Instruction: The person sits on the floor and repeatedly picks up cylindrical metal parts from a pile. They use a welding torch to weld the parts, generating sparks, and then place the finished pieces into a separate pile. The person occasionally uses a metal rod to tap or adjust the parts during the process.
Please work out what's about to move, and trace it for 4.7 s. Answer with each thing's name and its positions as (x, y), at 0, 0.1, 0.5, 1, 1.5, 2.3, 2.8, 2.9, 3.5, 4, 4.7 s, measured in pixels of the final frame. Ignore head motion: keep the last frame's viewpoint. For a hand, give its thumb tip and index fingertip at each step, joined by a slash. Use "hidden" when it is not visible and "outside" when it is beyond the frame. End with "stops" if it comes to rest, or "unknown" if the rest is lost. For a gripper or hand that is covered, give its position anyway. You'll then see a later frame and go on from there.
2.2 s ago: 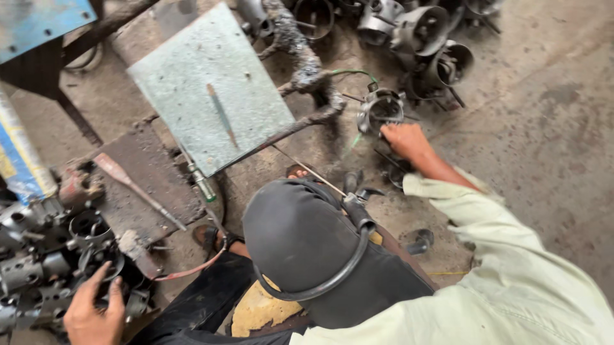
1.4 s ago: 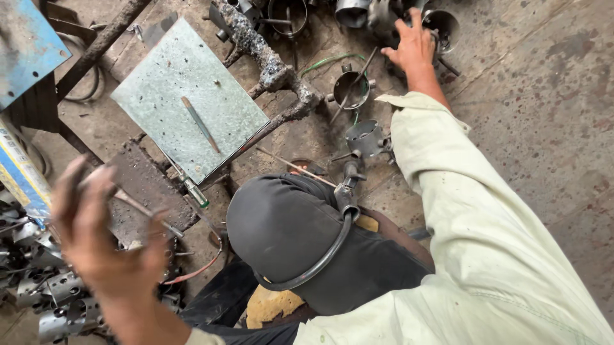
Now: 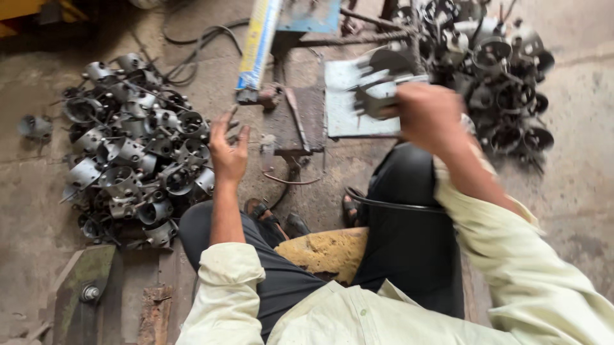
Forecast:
perforated metal cylinder with pins (first welded): (386, 82) (309, 106) (257, 139) (259, 139) (257, 138) (256, 135) (257, 138) (257, 146) (267, 147) (261, 140) (253, 130)
flat steel chisel: (297, 120) (297, 120) (297, 120) (301, 105) (318, 83) (277, 128) (281, 127) (295, 108) (310, 87) (295, 101) (276, 115)
left hand: (250, 128)/(236, 108) (254, 131)/(229, 108) (268, 172)/(240, 115) (269, 160)/(233, 115) (248, 158)/(237, 112) (250, 158)/(232, 112) (255, 160)/(229, 117) (259, 163)/(226, 126) (238, 139)/(243, 130) (268, 163)/(235, 118) (263, 150)/(226, 114)
right hand: (405, 116)/(402, 107) (320, 117)/(321, 116) (278, 149)/(271, 145) (308, 121)/(299, 104) (310, 89)/(309, 87) (277, 130)/(269, 123) (282, 129)/(275, 122) (291, 110)/(287, 106) (308, 86)/(306, 84) (300, 95)/(300, 90) (279, 111)/(282, 109)

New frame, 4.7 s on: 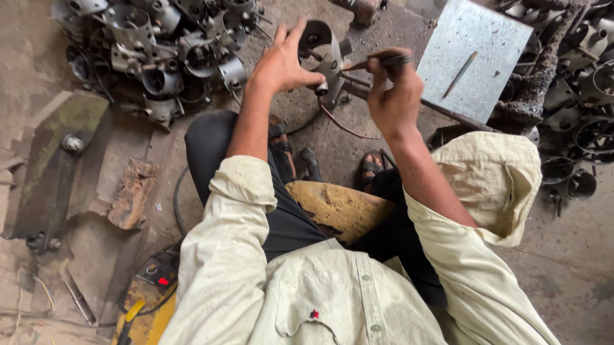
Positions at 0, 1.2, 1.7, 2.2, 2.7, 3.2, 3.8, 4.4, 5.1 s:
perforated metal cylinder with pins (first welded): (320, 56) (318, 57) (321, 48) (314, 45) (314, 45) (317, 44) stops
black welding electrode holder with rod: hidden hidden (504, 252) (496, 232) (520, 146) (403, 143) (391, 139) (388, 139) (386, 137)
left hand: (320, 85)/(302, 18) (305, 91)/(296, 20) (306, 71)/(303, 52) (305, 60)/(310, 48) (302, 59)/(302, 52) (302, 56)/(302, 52) (299, 51)/(302, 53) stops
right hand: (381, 59)/(383, 58) (400, 71)/(395, 62) (526, 223)/(496, 238) (515, 219)/(494, 216) (541, 165)/(545, 119) (372, 160)/(428, 127) (369, 157)/(415, 119) (367, 158)/(411, 120) (365, 157)/(408, 117)

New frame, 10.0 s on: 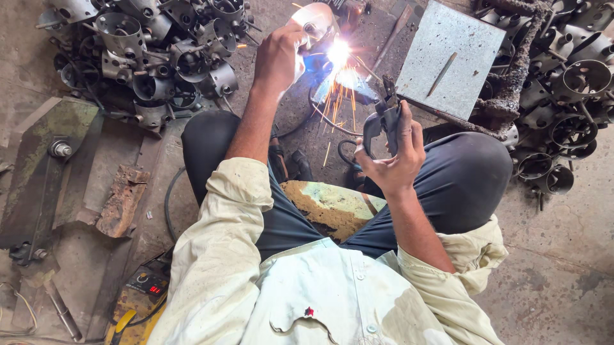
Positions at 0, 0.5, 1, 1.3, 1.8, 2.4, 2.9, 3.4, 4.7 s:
perforated metal cylinder with pins (first welded): (316, 36) (315, 36) (317, 36) (318, 36) (326, 65) (341, 64) (297, 42) (312, 47) (315, 50)
black welding electrode holder with rod: (386, 118) (384, 117) (391, 117) (390, 118) (442, 112) (453, 111) (459, 117) (400, 126) (390, 124)
left hand: (295, 50)/(303, 47) (300, 49)/(302, 47) (303, 45)/(304, 45) (302, 46)/(303, 47) (352, 70)/(352, 60) (308, 67)/(323, 68) (305, 57)/(302, 47) (297, 63)/(307, 46) (302, 61)/(310, 55)
right hand: (363, 140)/(407, 100) (362, 138)/(405, 99) (368, 139)/(414, 100) (369, 140)/(412, 102) (398, 132)/(464, 104) (409, 129)/(479, 103) (408, 130)/(482, 113) (370, 146)/(423, 115) (366, 145)/(406, 116)

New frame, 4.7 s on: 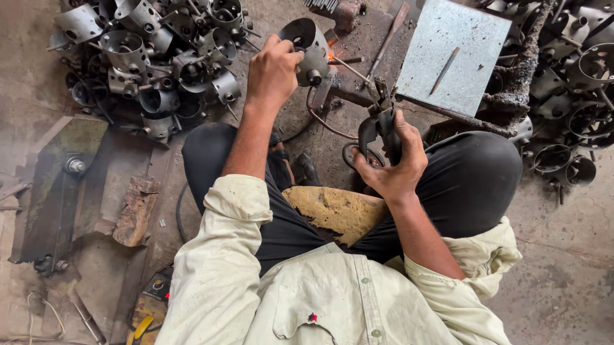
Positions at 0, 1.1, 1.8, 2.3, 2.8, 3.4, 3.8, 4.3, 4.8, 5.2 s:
black welding electrode holder with rod: (382, 125) (391, 119) (383, 121) (382, 120) (388, 121) (381, 121) (380, 121) (380, 121) (388, 123) (409, 118)
right hand: (359, 146)/(397, 116) (363, 143)/(408, 111) (358, 144)/(398, 113) (358, 145)/(397, 112) (359, 145)/(402, 113) (357, 145)/(395, 115) (355, 144)/(394, 112) (355, 145)/(394, 113) (360, 143)/(406, 112) (374, 139)/(426, 113)

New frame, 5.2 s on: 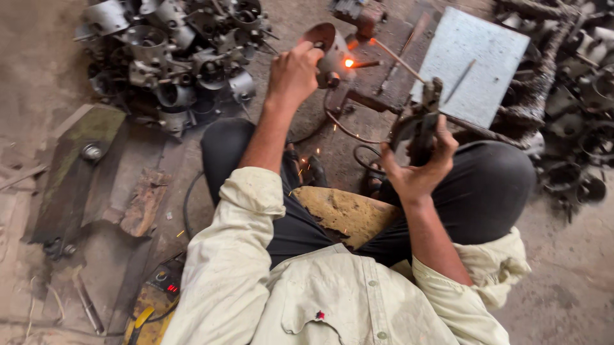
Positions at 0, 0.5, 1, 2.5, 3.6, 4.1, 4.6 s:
perforated metal cylinder with pins (first welded): (326, 55) (224, 16) outside hidden hidden hidden hidden
flat steel chisel: (404, 52) (404, 52) (404, 52) (404, 52) (404, 52) (399, 44) (439, 8)
black welding electrode holder with rod: (420, 127) (433, 141) (511, 169) (447, 216) hidden hidden hidden
perforated metal cylinder with pins: hidden hidden hidden (523, 240) (342, 51) (327, 58) (330, 55)
left hand: (313, 65)/(320, 56) (210, 33)/(204, 16) (251, 9)/outside (308, 78)/(306, 60) (330, 64)/(313, 5) (332, 81)/(316, 17) (332, 78)/(312, 22)
right hand: (386, 143)/(439, 120) (393, 156)/(442, 142) (535, 179)/(532, 163) (503, 236)/(513, 239) (370, 38)/(377, 39) (404, 71)/(389, 50) (455, 24)/(452, 17)

